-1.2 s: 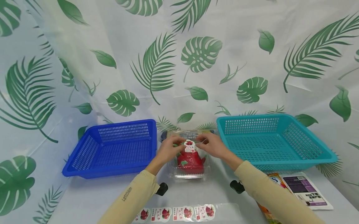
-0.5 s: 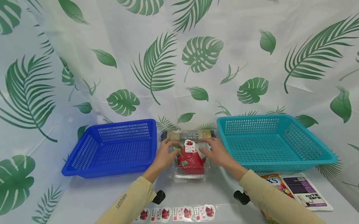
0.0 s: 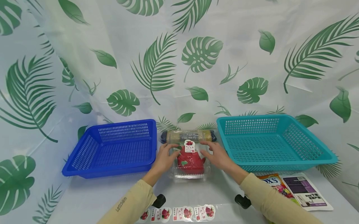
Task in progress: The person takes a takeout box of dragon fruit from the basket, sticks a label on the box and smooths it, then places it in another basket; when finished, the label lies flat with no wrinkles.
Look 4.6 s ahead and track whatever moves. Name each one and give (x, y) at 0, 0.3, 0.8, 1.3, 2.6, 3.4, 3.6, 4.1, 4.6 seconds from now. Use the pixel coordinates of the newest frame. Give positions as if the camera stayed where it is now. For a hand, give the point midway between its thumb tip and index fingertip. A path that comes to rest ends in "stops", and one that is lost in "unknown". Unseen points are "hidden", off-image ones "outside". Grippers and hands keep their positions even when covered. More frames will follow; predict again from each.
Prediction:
clear plastic box of dragon fruit: (190, 158) (190, 159) (191, 159) (191, 159) (203, 139) (234, 130) (241, 129) (250, 131) (255, 138)
left hand: (185, 149) (185, 149) (184, 149) (183, 149) (195, 130) (226, 121) (233, 120) (241, 123) (246, 131)
right hand: (207, 147) (208, 149) (208, 149) (208, 149) (221, 129) (252, 118) (259, 117) (269, 119) (273, 126)

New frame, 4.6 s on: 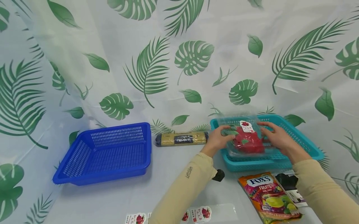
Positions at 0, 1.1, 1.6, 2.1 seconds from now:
left hand: (238, 131) (237, 140) (237, 141) unknown
right hand: (264, 125) (263, 132) (262, 135) unknown

